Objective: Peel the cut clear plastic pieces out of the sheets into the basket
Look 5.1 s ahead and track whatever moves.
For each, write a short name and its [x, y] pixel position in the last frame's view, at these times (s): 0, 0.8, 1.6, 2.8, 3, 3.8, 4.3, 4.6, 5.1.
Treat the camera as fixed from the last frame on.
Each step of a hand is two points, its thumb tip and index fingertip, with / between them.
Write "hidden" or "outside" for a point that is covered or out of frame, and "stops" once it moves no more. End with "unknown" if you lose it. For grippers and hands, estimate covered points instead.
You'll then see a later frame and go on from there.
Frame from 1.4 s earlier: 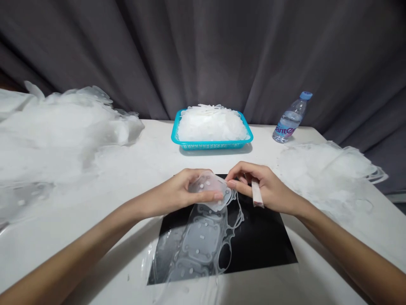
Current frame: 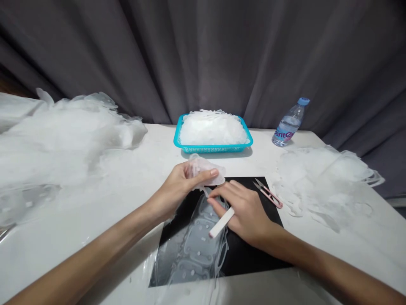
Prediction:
white flat craft knife: [221, 223] hidden [239, 202] [234, 202] [240, 201] [232, 208] [244, 211] [241, 215] [275, 154]
clear square plastic piece: [207, 172] [209, 196] [212, 201] [212, 197] [212, 202] [223, 185] [219, 185] [219, 185] [257, 164]
left hand: [223, 173]/[215, 176] [221, 190]/[215, 201] [230, 203]/[227, 209] [226, 196]/[224, 205] [227, 199]/[226, 206] [224, 199]/[230, 170] [221, 187]/[224, 172] [225, 189]/[224, 181] [222, 192]/[220, 184]
right hand: [211, 201]/[211, 204] [228, 182]/[219, 188] [238, 207]/[234, 206] [227, 199]/[234, 200] [232, 204]/[234, 203] [238, 191]/[217, 191] [235, 189]/[234, 190] [230, 192]/[235, 196] [263, 150]/[267, 161]

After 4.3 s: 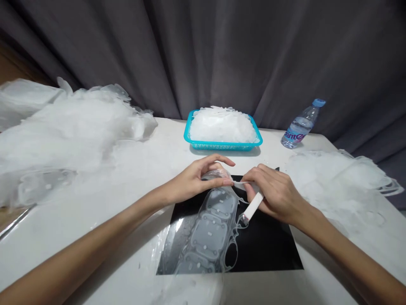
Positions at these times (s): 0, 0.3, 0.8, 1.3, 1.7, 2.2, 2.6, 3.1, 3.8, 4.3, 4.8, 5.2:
white flat craft knife: [252, 208] [248, 212] [286, 154] [247, 227] [249, 219] [267, 173] [255, 186] [254, 196] [261, 197] [263, 208] [270, 214] [294, 179]
clear square plastic piece: [228, 180] [228, 181] [266, 162] [227, 198] [236, 190] [229, 205] [227, 202] [234, 201] [230, 180] [233, 178] [236, 181] [260, 164]
left hand: [230, 182]/[233, 168] [235, 184]/[233, 177] [231, 188]/[229, 180] [239, 176]/[237, 189] [237, 186]/[228, 209] [240, 199]/[241, 188] [238, 199]/[234, 192] [235, 202]/[241, 206] [226, 168]/[220, 170] [220, 177]/[220, 175] [217, 182]/[224, 180] [229, 190]/[226, 169]
right hand: [245, 185]/[243, 187] [239, 188]/[243, 193] [273, 149]/[276, 160] [239, 192]/[241, 200] [247, 186]/[247, 198] [246, 173]/[248, 183] [244, 191]/[239, 196] [247, 188]/[245, 193] [245, 187]/[244, 176] [251, 184]/[251, 184] [255, 183]/[256, 176] [281, 159]/[279, 159]

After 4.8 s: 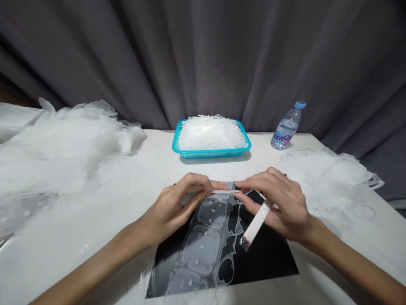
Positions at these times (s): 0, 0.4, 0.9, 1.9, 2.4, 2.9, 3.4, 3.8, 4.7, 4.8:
white flat craft knife: [256, 225] [280, 185] [374, 132] outside [252, 203] [250, 210] [248, 210] [247, 213] [251, 220] [251, 233]
clear molded plastic sheet: [201, 251] [202, 248] [203, 247] [215, 246] [220, 247] stops
clear square plastic piece: [222, 192] [247, 172] hidden hidden hidden hidden hidden hidden hidden hidden
left hand: [204, 195]/[210, 193] [219, 200]/[216, 179] [215, 208]/[216, 184] [214, 220]/[223, 202] [215, 228]/[223, 204] [218, 224]/[223, 196] stops
right hand: [242, 193]/[240, 186] [266, 165]/[264, 166] [345, 138]/[361, 145] [234, 303]/[244, 301] [237, 198]/[229, 212] [228, 213]/[223, 210] [227, 214]/[221, 215] [226, 215]/[219, 217] [229, 216]/[223, 218] [226, 216]/[221, 213]

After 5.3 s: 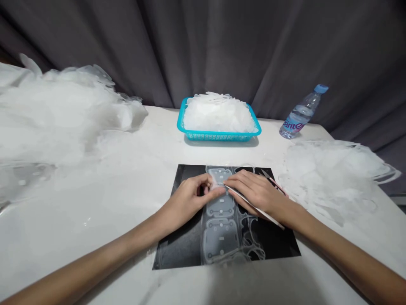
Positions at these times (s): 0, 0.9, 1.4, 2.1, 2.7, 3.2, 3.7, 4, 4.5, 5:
white flat craft knife: [256, 208] [281, 185] [251, 190] [239, 196] [254, 180] [235, 209] [235, 207] [271, 147] [227, 213] [239, 174]
clear molded plastic sheet: [221, 222] [221, 222] [221, 222] [221, 222] [221, 222] [221, 222] [221, 222] [231, 220] [236, 222] [236, 222]
clear square plastic piece: [219, 178] [219, 170] [218, 170] [215, 177] [222, 171] [224, 169] [225, 172] [250, 157] [227, 171] [225, 188]
left hand: [224, 188]/[209, 196] [221, 168]/[219, 171] [218, 163]/[216, 164] [228, 179]/[218, 172] [222, 169]/[217, 162] [220, 178]/[225, 160] [223, 179]/[218, 173] [217, 172]/[208, 170] [230, 171]/[233, 174] [234, 188]/[231, 175]
right hand: [230, 194]/[222, 189] [256, 168]/[236, 183] [228, 182]/[230, 184] [231, 182]/[232, 185] [240, 172]/[240, 171] [228, 183]/[224, 173] [228, 182]/[232, 189] [260, 147]/[264, 158] [221, 192]/[225, 197] [230, 180]/[229, 176]

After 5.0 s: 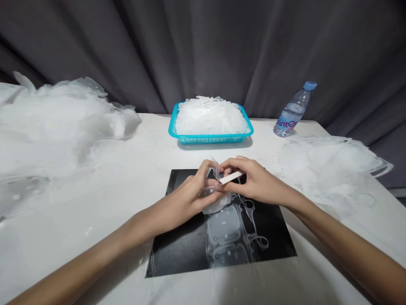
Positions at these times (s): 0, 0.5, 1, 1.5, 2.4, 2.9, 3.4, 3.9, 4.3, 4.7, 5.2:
white flat craft knife: [231, 177] [232, 179] [245, 164] [240, 183] [246, 167] [254, 203] [257, 212] [295, 167] [397, 116] [277, 194] [257, 197]
clear molded plastic sheet: [225, 233] [225, 233] [225, 233] [225, 233] [225, 233] [225, 233] [225, 233] [225, 233] [225, 233] [221, 224] [223, 228]
clear square plastic piece: [214, 193] [210, 184] [211, 179] [211, 177] [213, 182] [214, 181] [215, 188] [255, 163] hidden hidden hidden
left hand: [224, 193]/[222, 179] [223, 185]/[221, 188] [213, 185]/[215, 182] [214, 182]/[209, 179] [217, 188]/[219, 186] [210, 187]/[212, 181] [213, 194]/[218, 187] [222, 200]/[222, 184] [225, 218]/[230, 185] [219, 211]/[226, 190] [221, 214]/[228, 186]
right hand: [222, 184]/[221, 180] [233, 183]/[228, 188] [239, 165]/[239, 169] [227, 182]/[224, 184] [244, 159]/[240, 162] [234, 187]/[232, 184] [235, 189]/[233, 189] [273, 155]/[278, 157] [364, 123]/[366, 122] [264, 186]/[238, 193] [233, 201]/[229, 200]

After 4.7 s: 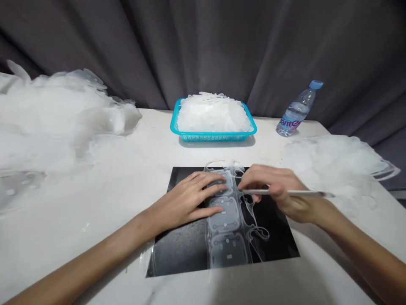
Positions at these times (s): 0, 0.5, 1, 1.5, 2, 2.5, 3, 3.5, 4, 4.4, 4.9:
white flat craft knife: [285, 193] [260, 196] [262, 200] [259, 201] [277, 197] [264, 224] [265, 172] [269, 202] [250, 200] [248, 193] [251, 197]
clear molded plastic sheet: [225, 223] [226, 228] [226, 228] [226, 228] [226, 228] [226, 228] [228, 228] [224, 231] stops
clear square plastic piece: [220, 183] [220, 183] [220, 183] [220, 183] [220, 183] [220, 183] [230, 165] [219, 179] [216, 186] stops
left hand: [221, 210]/[228, 189] [223, 213]/[230, 185] [223, 211]/[227, 184] [224, 211]/[228, 183] [224, 211]/[228, 183] [222, 210]/[227, 184] [223, 209]/[220, 162] [220, 165]/[229, 192] [229, 184]/[227, 184] stops
right hand: [273, 185]/[243, 192] [236, 199]/[231, 199] [235, 202]/[229, 202] [234, 203]/[227, 205] [247, 200]/[239, 202] [234, 201]/[227, 200] [239, 163]/[233, 165] [233, 187]/[224, 186] [234, 185]/[229, 177] [230, 185]/[237, 176] [231, 185]/[231, 189]

